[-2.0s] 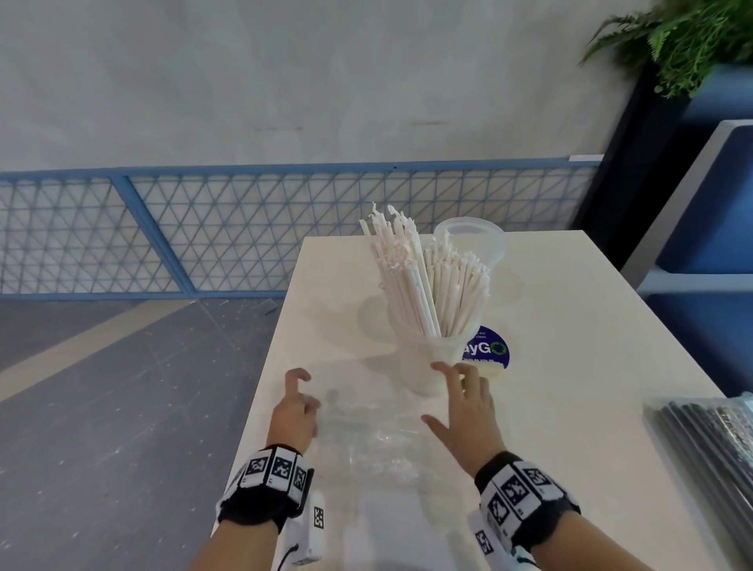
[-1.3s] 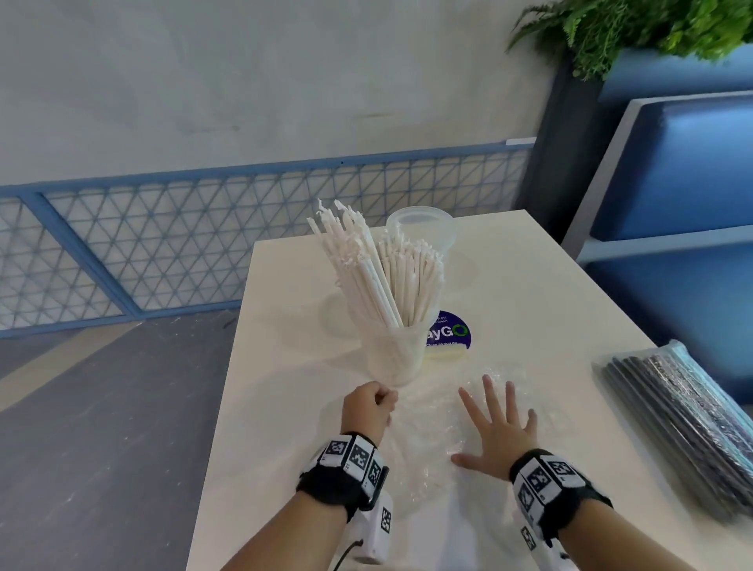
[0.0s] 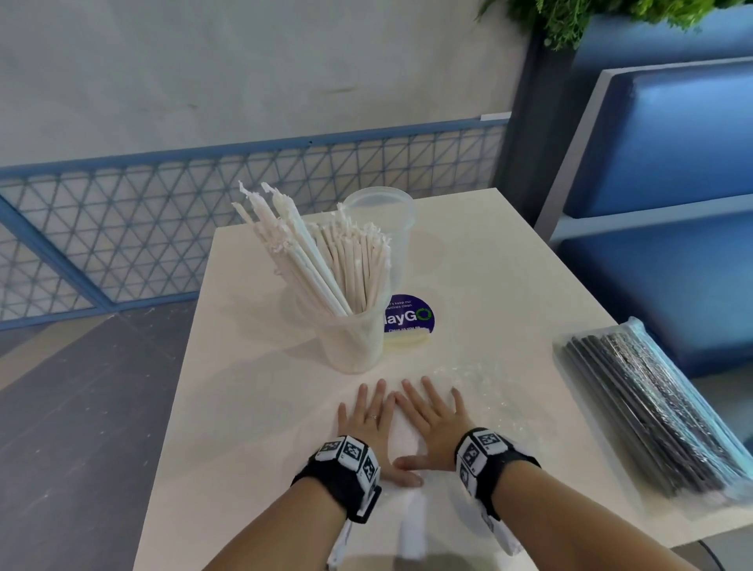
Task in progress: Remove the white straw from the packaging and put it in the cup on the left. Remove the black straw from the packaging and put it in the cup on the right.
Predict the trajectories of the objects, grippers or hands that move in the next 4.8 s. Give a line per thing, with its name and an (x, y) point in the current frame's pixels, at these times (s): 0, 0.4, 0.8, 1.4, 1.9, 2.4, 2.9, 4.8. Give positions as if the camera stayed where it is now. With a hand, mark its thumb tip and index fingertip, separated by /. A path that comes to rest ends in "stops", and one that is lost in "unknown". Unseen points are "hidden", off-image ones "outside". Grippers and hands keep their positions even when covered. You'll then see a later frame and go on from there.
empty clear plastic bag: (445, 419) (437, 422) (383, 434) stops
bunch of white wrapped straws: (333, 268) (333, 268) (333, 268) (327, 259) (332, 233) (333, 271) (330, 259) (339, 279)
left hand: (419, 484)/(391, 391) (410, 490)/(390, 391) (408, 452)/(349, 358) (342, 316)/(331, 283) (341, 281)/(333, 227) (321, 302)/(298, 221) (342, 278)/(327, 229) unknown
right hand: (392, 463)/(397, 392) (467, 431)/(473, 368) (472, 400)/(488, 347) (330, 295)/(377, 205) (312, 260)/(338, 200) (333, 311)/(373, 214) (312, 265)/(344, 216) unknown

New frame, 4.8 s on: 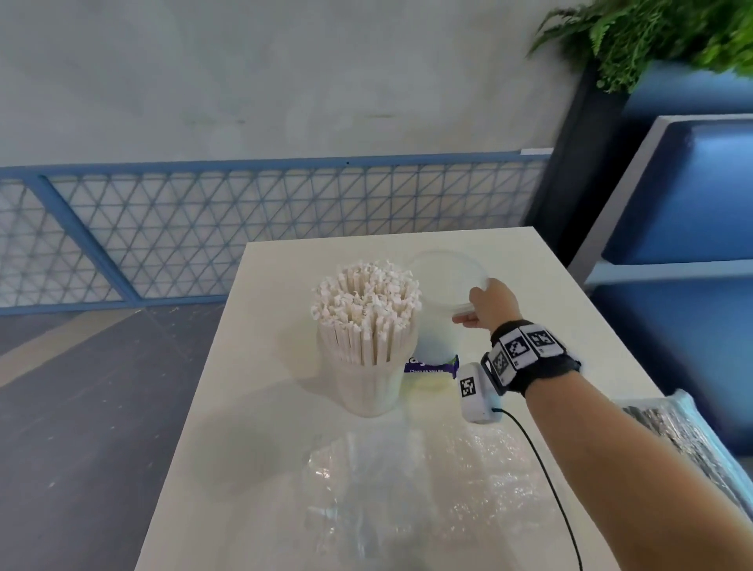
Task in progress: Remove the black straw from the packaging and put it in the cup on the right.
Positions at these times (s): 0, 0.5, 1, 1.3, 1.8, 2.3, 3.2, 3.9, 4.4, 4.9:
clear packaging bag for black straws: (688, 438) (688, 438) (688, 438) (696, 498) (699, 460) (681, 420) (562, 431) (520, 464) (516, 455) (507, 454)

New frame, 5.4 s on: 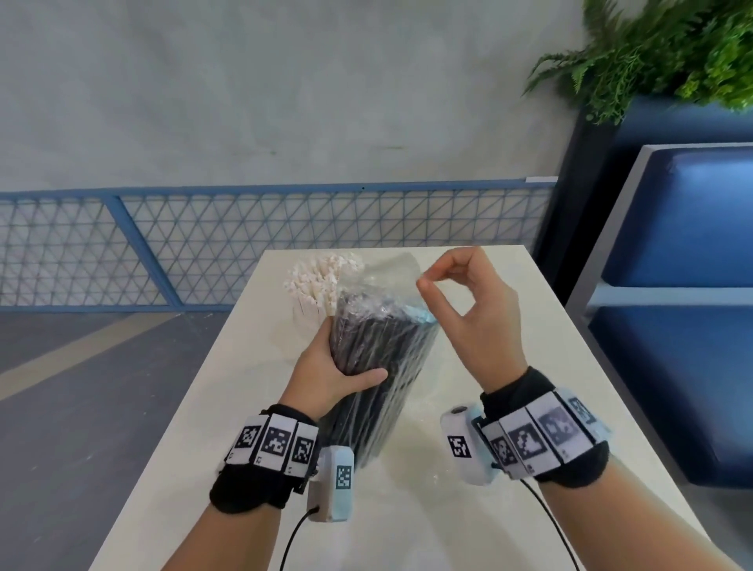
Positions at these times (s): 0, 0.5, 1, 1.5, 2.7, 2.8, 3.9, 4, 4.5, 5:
clear packaging bag for black straws: (376, 371) (371, 365) (377, 380) (375, 381) (369, 378) (366, 375) (372, 378) (372, 380) (366, 380) (360, 373)
bunch of black wrapped straws: hidden hidden hidden hidden (382, 283) (382, 278) (393, 259) (396, 261) (426, 231) (481, 223)
left hand: (387, 373)/(360, 320) (392, 377)/(358, 317) (395, 393)/(368, 331) (392, 394)/(358, 329) (385, 395)/(356, 340) (381, 391)/(355, 333) (385, 364)/(355, 313) (387, 364)/(357, 313) (387, 361)/(355, 320) (363, 355)/(341, 323)
right hand: (424, 276)/(436, 273) (403, 295)/(388, 281) (395, 340)/(383, 313) (399, 329)/(391, 329) (384, 317)/(411, 288) (378, 316)/(407, 284) (380, 294)/(385, 269) (381, 294)/(386, 269) (418, 225)/(424, 224) (488, 199)/(486, 205)

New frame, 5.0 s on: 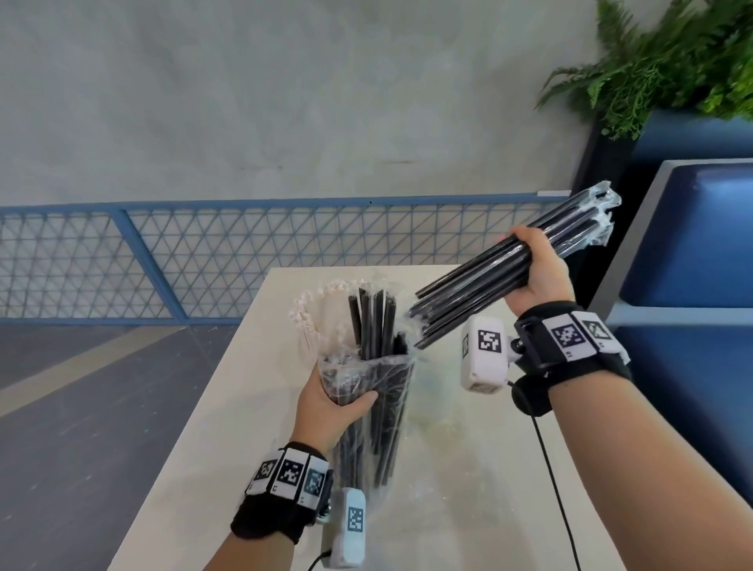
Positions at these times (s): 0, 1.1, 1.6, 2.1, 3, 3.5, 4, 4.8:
bunch of black wrapped straws: (512, 266) (440, 320) stops
bunch of black wrapped straws: hidden hidden (389, 351) (388, 359) (407, 336) (405, 305) (456, 267) (515, 219)
right hand: (511, 229)/(510, 235) (400, 335)/(402, 328) (400, 378)/(389, 330) (364, 382)/(379, 350) (387, 328)/(396, 329) (371, 353)/(377, 307) (419, 266)/(425, 261) (477, 224)/(492, 217)

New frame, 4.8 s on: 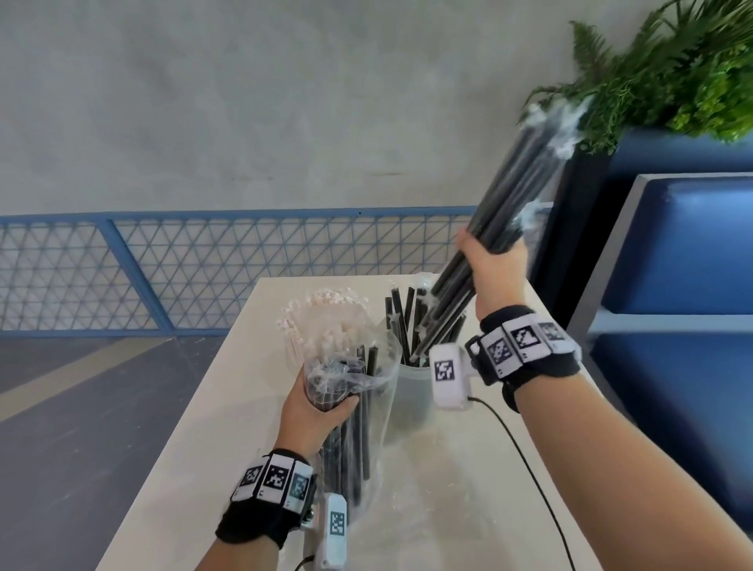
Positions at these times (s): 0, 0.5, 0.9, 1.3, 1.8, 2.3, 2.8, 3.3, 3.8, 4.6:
clear packaging bag for black straws: (348, 418) (350, 416) (351, 414) (349, 420) (344, 425) (347, 434) (350, 424) (342, 426) (343, 410) (343, 413)
bunch of black wrapped straws: (494, 230) (420, 317) (419, 325) hidden hidden hidden hidden hidden hidden hidden
bunch of black wrapped straws: hidden hidden hidden hidden hidden hidden (371, 390) (370, 380) (422, 320) (423, 311)
left hand: (355, 400)/(329, 363) (354, 400)/(330, 364) (353, 400)/(329, 364) (357, 403)/(333, 364) (360, 419)/(334, 367) (364, 438)/(341, 365) (361, 416)/(349, 391) (354, 411)/(346, 394) (357, 408)/(341, 382) (344, 402)/(334, 382)
right hand: (458, 233)/(473, 227) (415, 286)/(421, 248) (411, 312)/(412, 298) (374, 368)/(373, 344) (350, 400)/(341, 360) (330, 414)/(332, 375) (351, 366)/(355, 353) (332, 398)/(347, 375) (415, 286)/(417, 285) (400, 297)/(415, 294)

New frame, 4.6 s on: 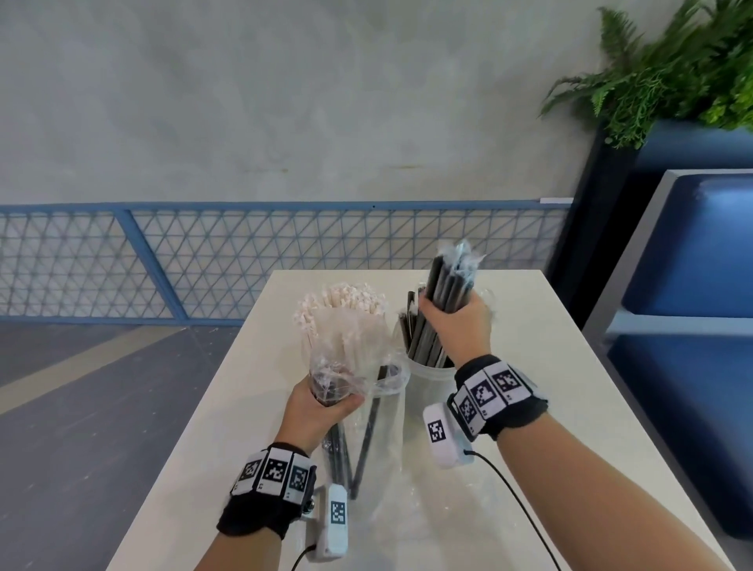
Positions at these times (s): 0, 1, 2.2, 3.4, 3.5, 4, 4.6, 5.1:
clear packaging bag for black straws: (359, 410) (359, 413) (379, 399) (371, 379) (371, 377) (379, 373) (369, 371) (375, 386)
bunch of black wrapped straws: (338, 433) (338, 437) (383, 404) (475, 266) (464, 275) (444, 305) (427, 331) hidden
left hand: (360, 399)/(349, 377) (362, 400)/(356, 379) (402, 417)/(376, 325) (360, 380)/(355, 361) (365, 371)/(354, 354) (368, 358)/(357, 342) (359, 361)/(348, 347) (346, 371)/(359, 372)
right hand: (420, 294)/(435, 291) (383, 348)/(384, 346) (364, 390)/(368, 374) (450, 256)/(455, 253) (439, 264)/(447, 259) (424, 298)/(428, 299) (412, 342)/(419, 307) (478, 398)/(458, 395)

